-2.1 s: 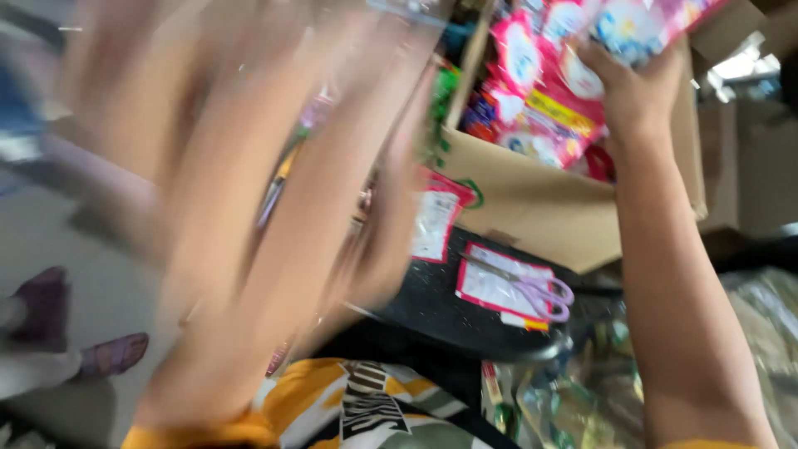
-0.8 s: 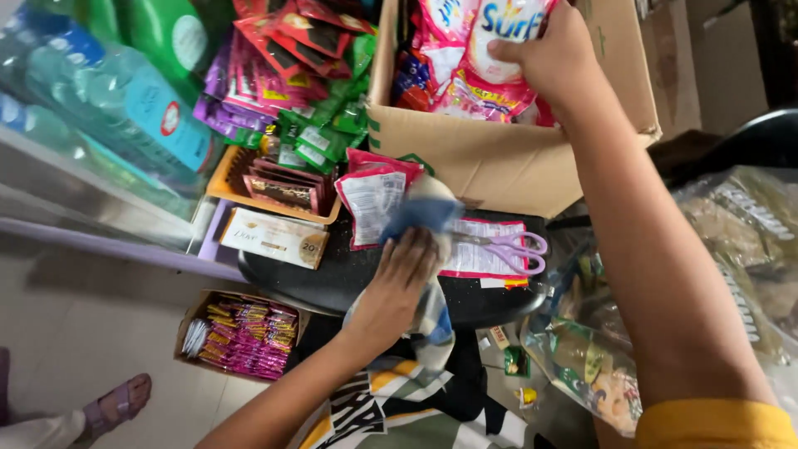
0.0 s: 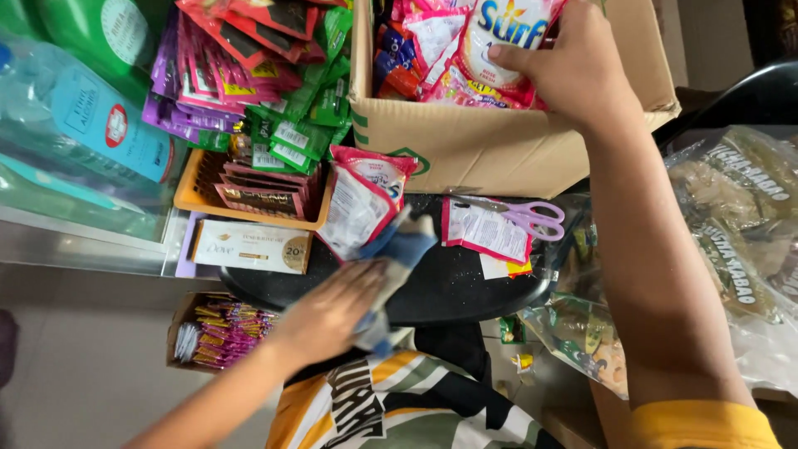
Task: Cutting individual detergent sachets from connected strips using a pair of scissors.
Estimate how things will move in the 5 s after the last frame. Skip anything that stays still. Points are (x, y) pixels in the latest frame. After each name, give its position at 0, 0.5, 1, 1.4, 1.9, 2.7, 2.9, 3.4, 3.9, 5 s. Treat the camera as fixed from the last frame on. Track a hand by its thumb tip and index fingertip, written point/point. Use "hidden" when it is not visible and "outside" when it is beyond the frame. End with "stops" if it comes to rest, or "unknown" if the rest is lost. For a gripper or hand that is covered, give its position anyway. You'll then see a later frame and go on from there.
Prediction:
blue and cream checked cloth: (389, 274) (452, 268) (464, 275) (407, 290) (394, 307) stops
lilac-handled scissors: (517, 215) (517, 215) (517, 215) (517, 215) (517, 215) (517, 215) (517, 215) (529, 226) (574, 257) (398, 231)
strip of pink Surf sachets: (501, 45) (513, 40) (507, 39) (503, 39) (512, 5) (428, 64) (382, 99) outside (340, 132) (325, 158)
left hand: (360, 314)/(382, 274) (420, 308)/(461, 274) (414, 324)/(457, 294) (433, 255)/(446, 234) (495, 119)/outside (438, 10)/(430, 16) (344, 53)/(353, 49) outside (148, 177)/(187, 119) (178, 247)/(197, 177)
right hand: (495, 54)/(522, 28) (505, 48)/(523, 9) (501, 51)/(526, 15) (501, 44)/(521, 23) (509, 19)/outside (576, 246)/(597, 227) (546, 270)/(550, 241) (561, 246)/(553, 219) (596, 275)/(618, 268) (449, 279)/(387, 274)

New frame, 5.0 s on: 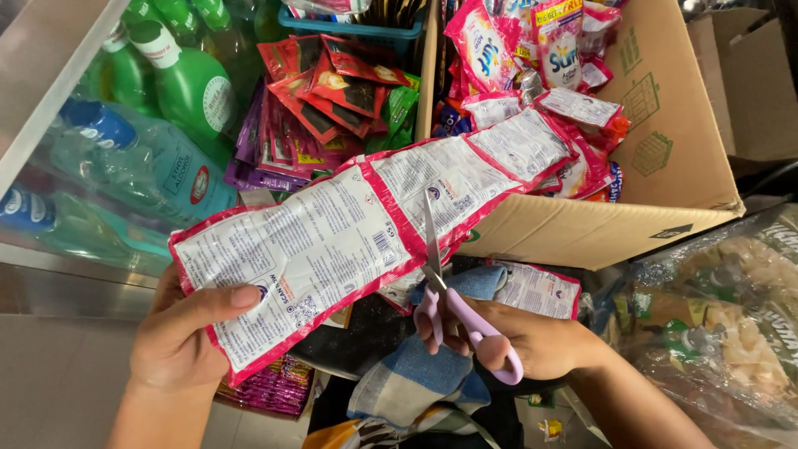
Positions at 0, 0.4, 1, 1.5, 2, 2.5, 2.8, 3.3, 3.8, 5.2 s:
lilac-handled scissors: (440, 287) (437, 287) (432, 290) (424, 281) (413, 273) (403, 257) (501, 288) (461, 317) (481, 316) (538, 315)
strip of pink Surf sachets: (380, 218) (378, 220) (371, 224) (367, 223) (366, 226) (368, 228) (451, 161) (451, 161) (451, 161) (420, 216)
single pink Surf sachet: hidden hidden hidden hidden hidden hidden (328, 350) (396, 281) (400, 267) (546, 309)
left hand: (240, 295)/(260, 228) (240, 296)/(258, 231) (230, 301)/(248, 236) (224, 305)/(240, 237) (223, 311)/(238, 247) (209, 325)/(233, 256) (299, 344)/(307, 317) (396, 262)/(405, 264) (404, 328)/(393, 285) (469, 289)/(458, 243)
right hand: (499, 347)/(426, 326) (498, 350)/(422, 327) (483, 345)/(447, 346) (453, 338)/(442, 343) (451, 323)/(426, 334) (422, 304)/(428, 326) (513, 358)/(486, 347) (427, 340)/(461, 287) (486, 319)/(504, 297) (641, 367)/(481, 366)

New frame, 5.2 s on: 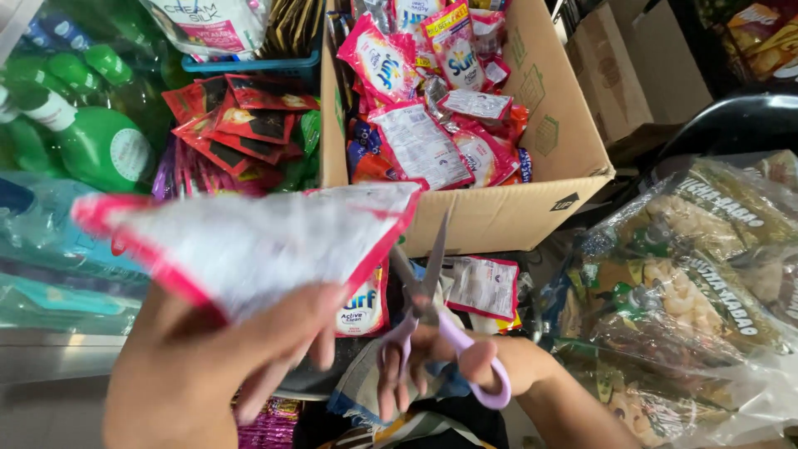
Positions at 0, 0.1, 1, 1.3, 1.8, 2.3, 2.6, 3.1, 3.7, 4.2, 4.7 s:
lilac-handled scissors: (426, 312) (424, 338) (410, 319) (416, 318) (420, 319) (421, 314) (417, 313) (399, 303) (368, 287) (443, 230) (519, 275)
strip of pink Surf sachets: (281, 243) (294, 280) (330, 281) (327, 283) (324, 285) (324, 284) (319, 283) (322, 282) (317, 275) (353, 219) (353, 219)
single pink Surf sachet: hidden hidden hidden hidden hidden hidden hidden hidden hidden (192, 296) (330, 195)
left hand: (321, 302)/(318, 261) (292, 369)/(284, 303) (309, 426)/(314, 384) (306, 427)/(310, 384) (304, 423)/(308, 377) (304, 421)/(307, 377) (300, 420)/(304, 378) (303, 419)/(307, 368) (290, 418)/(300, 368) (247, 368)/(227, 306) (315, 245)/(327, 255)
right hand: (499, 343)/(395, 369) (488, 361)/(396, 392) (429, 353)/(425, 367) (436, 358)/(443, 364) (448, 362)/(450, 356) (446, 356)/(456, 354) (443, 358)/(462, 354) (419, 343)/(447, 346) (385, 314)/(420, 329) (411, 267)/(417, 257) (490, 309)/(476, 305)

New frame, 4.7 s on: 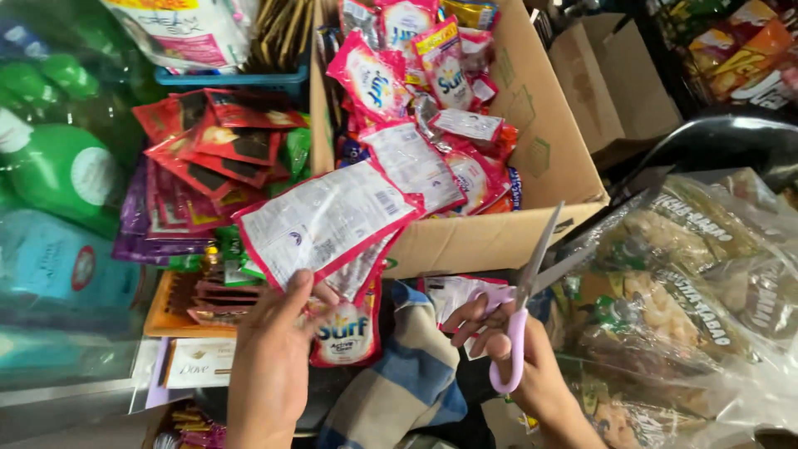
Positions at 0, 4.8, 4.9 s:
left hand: (308, 278)/(320, 288) (513, 54)/(503, 75) (494, 69)/(495, 82)

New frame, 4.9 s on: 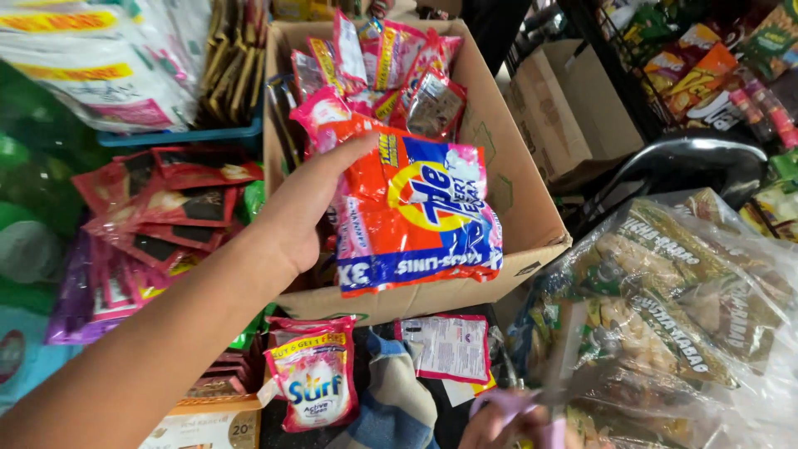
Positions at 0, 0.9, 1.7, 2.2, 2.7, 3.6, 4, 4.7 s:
lilac-handled scissors: hidden (541, 147) outside outside outside outside (355, 442) (327, 427)
strip of orange Tide sachets: (418, 206) (449, 201) (310, 204) (203, 374) (237, 361) stops
left hand: (370, 140)/(386, 144) (401, 153)/(404, 105) (151, 202)/(166, 163) outside/(76, 442) outside/(111, 446) outside outside outside

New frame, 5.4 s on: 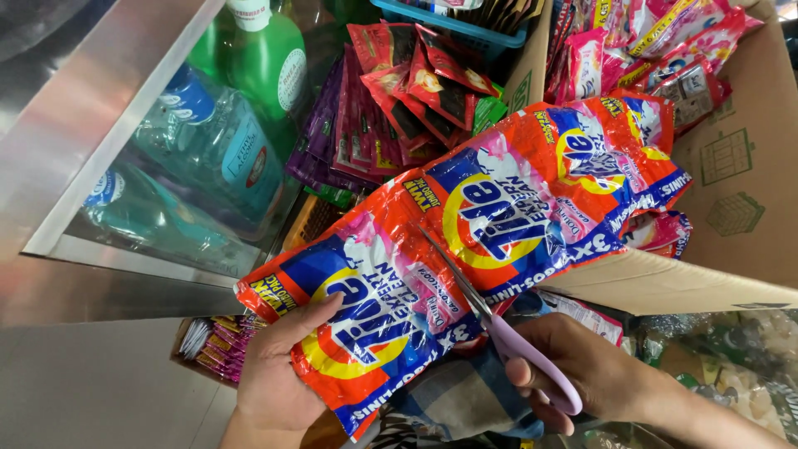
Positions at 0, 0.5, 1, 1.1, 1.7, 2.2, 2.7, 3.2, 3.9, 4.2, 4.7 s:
lilac-handled scissors: (491, 321) (479, 299) (459, 274) (454, 266) (652, 265) outside (609, 406) (527, 387) (519, 383) (523, 389) (514, 370)
strip of orange Tide sachets: (468, 243) (468, 243) (477, 238) (552, 184) (552, 184) (602, 191) (607, 230) (478, 255) stops
single orange Tide sachet: hidden hidden hidden (360, 323) (445, 311) hidden hidden hidden hidden hidden hidden
left hand: (329, 301)/(353, 275) (327, 302)/(357, 278) (328, 309)/(358, 284) (332, 315)/(361, 291) (395, 308)/(427, 279) (467, 227)/(483, 226) (518, 256)/(499, 205) (320, 322)/(329, 299) (318, 313)/(338, 286) (317, 314)/(335, 287) (323, 333)/(342, 306)
right hand: (507, 369)/(510, 380) (492, 348)/(512, 365) (476, 326)/(482, 339) (469, 308)/(475, 330) (548, 333)/(551, 293) outside outside/(573, 433) outside/(498, 429) (542, 436)/(522, 442) (539, 427)/outside (526, 408)/(545, 437)

